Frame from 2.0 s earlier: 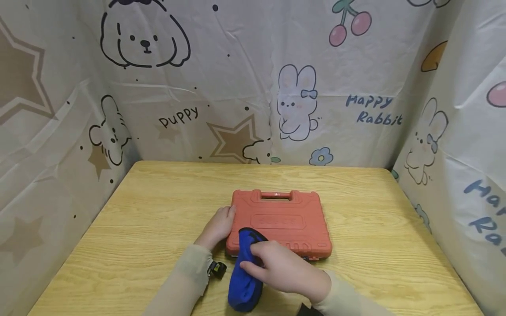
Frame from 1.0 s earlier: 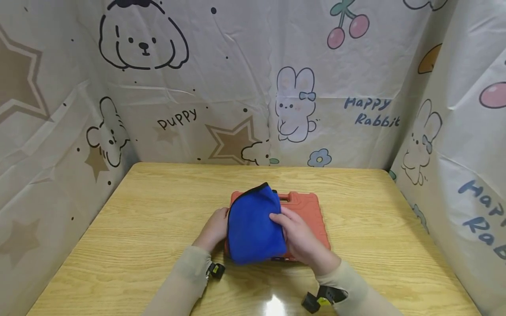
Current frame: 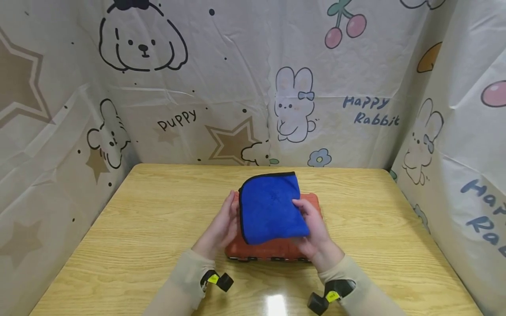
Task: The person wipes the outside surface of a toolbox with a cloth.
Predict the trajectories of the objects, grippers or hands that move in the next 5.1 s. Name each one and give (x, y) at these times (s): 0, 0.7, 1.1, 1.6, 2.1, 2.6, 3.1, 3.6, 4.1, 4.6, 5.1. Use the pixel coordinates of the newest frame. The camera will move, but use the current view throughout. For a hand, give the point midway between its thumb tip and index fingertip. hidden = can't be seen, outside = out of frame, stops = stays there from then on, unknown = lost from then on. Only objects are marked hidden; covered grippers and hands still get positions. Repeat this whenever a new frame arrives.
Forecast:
blue cloth with black trim: (271, 208) (276, 212) (273, 215) (271, 216) (254, 212) (244, 210) (241, 209) (239, 208) (232, 205) (205, 192) (222, 183)
left hand: (240, 193) (254, 202) (250, 200) (246, 197) (234, 191) (226, 190) (222, 189) (220, 189) (213, 189) (192, 176) (213, 175)
right hand: (285, 200) (287, 202) (285, 205) (282, 207) (290, 205) (304, 197) (307, 202) stops

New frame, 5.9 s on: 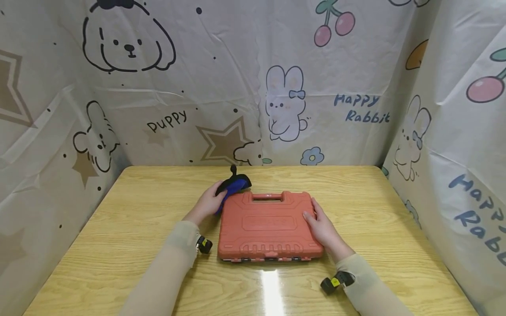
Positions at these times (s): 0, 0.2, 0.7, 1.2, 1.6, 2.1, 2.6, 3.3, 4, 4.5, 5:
blue cloth with black trim: (231, 188) (229, 188) (224, 196) (220, 207) (217, 219) (215, 232) (212, 242) (214, 236) (217, 220) (220, 207) (220, 203)
left hand: (223, 185) (220, 185) (218, 192) (215, 204) (213, 215) (213, 231) (214, 243) (212, 234) (213, 219) (214, 206) (214, 202)

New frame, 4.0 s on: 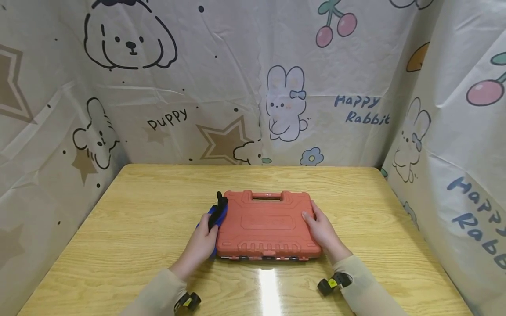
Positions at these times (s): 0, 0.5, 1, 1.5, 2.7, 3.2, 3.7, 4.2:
blue cloth with black trim: (216, 219) (219, 206) (219, 202) (217, 202) (229, 193) (244, 196) (253, 196) (259, 203)
left hand: (212, 217) (213, 205) (213, 201) (211, 198) (220, 188) (227, 185) (234, 185) (238, 191)
right hand: (301, 203) (301, 203) (301, 203) (301, 203) (301, 203) (300, 196) (278, 189) (268, 192)

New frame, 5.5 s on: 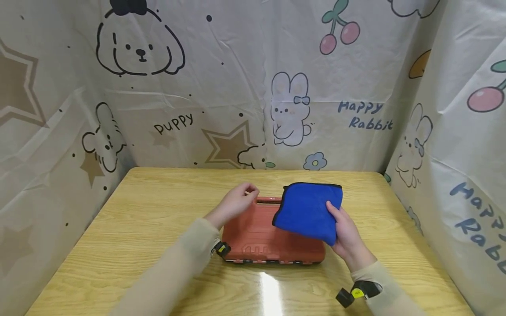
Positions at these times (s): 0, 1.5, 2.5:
blue cloth with black trim: (310, 212) (324, 224) (329, 227)
left hand: (254, 191) (259, 201) (260, 199)
right hand: (315, 195) (331, 210) (336, 212)

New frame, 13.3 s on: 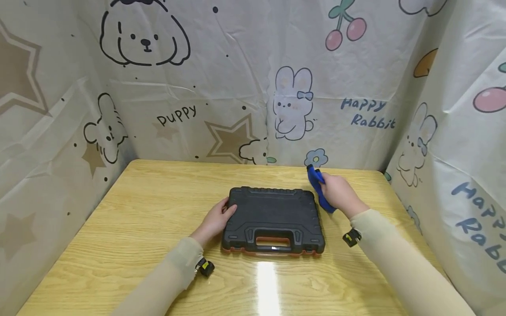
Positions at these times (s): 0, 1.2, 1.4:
blue cloth with black trim: (319, 187) (308, 213) (309, 221)
right hand: (314, 184) (300, 221) (300, 231)

